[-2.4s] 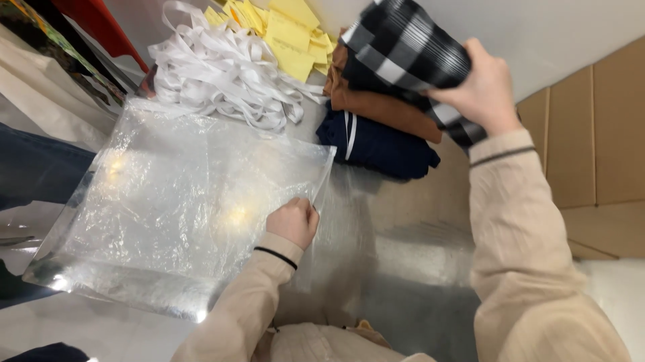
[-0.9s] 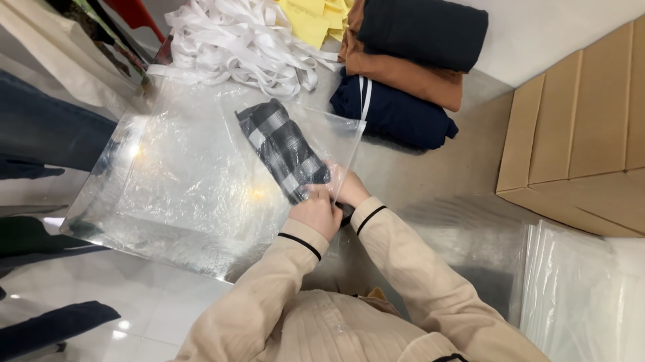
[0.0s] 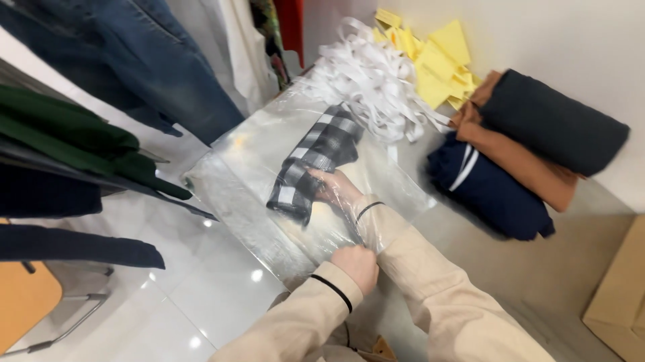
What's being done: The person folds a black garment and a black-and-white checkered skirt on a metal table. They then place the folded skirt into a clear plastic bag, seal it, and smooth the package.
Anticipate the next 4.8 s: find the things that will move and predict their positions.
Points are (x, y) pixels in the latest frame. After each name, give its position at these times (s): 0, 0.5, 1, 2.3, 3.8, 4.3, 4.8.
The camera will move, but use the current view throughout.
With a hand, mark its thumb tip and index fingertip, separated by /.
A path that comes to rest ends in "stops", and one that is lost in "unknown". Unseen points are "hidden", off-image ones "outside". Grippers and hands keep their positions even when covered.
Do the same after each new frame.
black-and-white checkered skirt: (314, 161) (281, 132) (298, 128) (305, 133) stops
clear plastic zip bag: (328, 186) (318, 182) (333, 182) (332, 176) (337, 166) (355, 163) (359, 177)
left hand: (371, 265)/(364, 268) (372, 283)/(364, 286) (374, 290)/(364, 297) (392, 279)/(376, 272) (460, 201)/(456, 196) (472, 164)/(464, 163) (471, 175)/(467, 168)
right hand: (305, 170)/(304, 167) (264, 135)/(272, 139) (303, 116)/(318, 127) (441, 206)/(438, 205) (448, 213)/(445, 217) (402, 273)/(397, 279) (395, 310)/(394, 320)

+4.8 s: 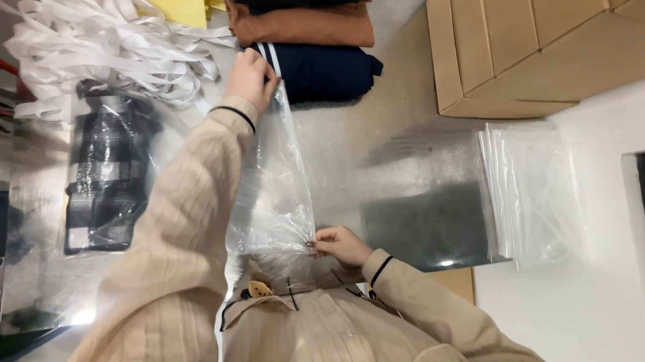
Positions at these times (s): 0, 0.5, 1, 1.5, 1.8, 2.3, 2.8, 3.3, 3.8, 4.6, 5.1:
black-and-white checkered skirt: (107, 173) (107, 173) (162, 186) (216, 187) (216, 187) (231, 176) (233, 176) (248, 190) (255, 195) (235, 190) (231, 190)
clear plastic zip bag: (176, 173) (192, 194) (248, 206) (290, 203) (292, 204) (294, 200) (297, 202) (308, 217) (304, 219) (244, 191) (247, 188)
left hand: (278, 80)/(268, 77) (238, 253)/(219, 204) (254, 261)/(238, 235) (308, 258)/(304, 240) (307, 260)/(305, 240) (306, 259)/(308, 239) (322, 267)/(317, 242) (337, 285)/(336, 268) (284, 298)/(283, 289) (210, 253)/(202, 259) (206, 260)/(220, 265)
right hand: (313, 246)/(317, 255) (287, 166)/(289, 167) (348, 180)/(341, 194) (382, 179)/(408, 154) (278, 198)/(277, 165) (307, 178)/(312, 145) (343, 167)/(349, 138) (399, 190)/(404, 189) (393, 167)/(386, 153) (299, 139)/(305, 140) (323, 146)/(326, 152)

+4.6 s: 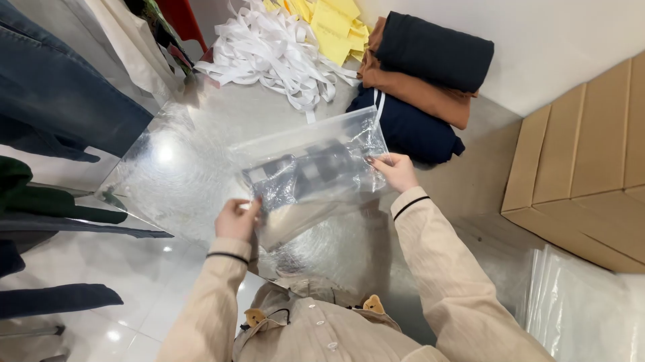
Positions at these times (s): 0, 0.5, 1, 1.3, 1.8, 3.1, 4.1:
black-and-white checkered skirt: (305, 171) (304, 168) (305, 169) (305, 166) (306, 162) (303, 155) (302, 153)
clear plastic zip bag: (310, 176) (314, 174) (307, 174) (305, 171) (309, 167) (305, 159) (304, 158)
left hand: (266, 202)/(255, 207) (257, 210)/(263, 221) (244, 206)/(250, 218) (277, 185)/(257, 172) (301, 167)/(289, 142) (298, 158)/(288, 134) (297, 160)/(287, 135)
right hand: (369, 162)/(374, 165) (387, 173)/(387, 180) (377, 166)/(378, 171) (355, 157)/(370, 132) (310, 150)/(315, 126) (304, 142)/(311, 120) (304, 143)/(311, 124)

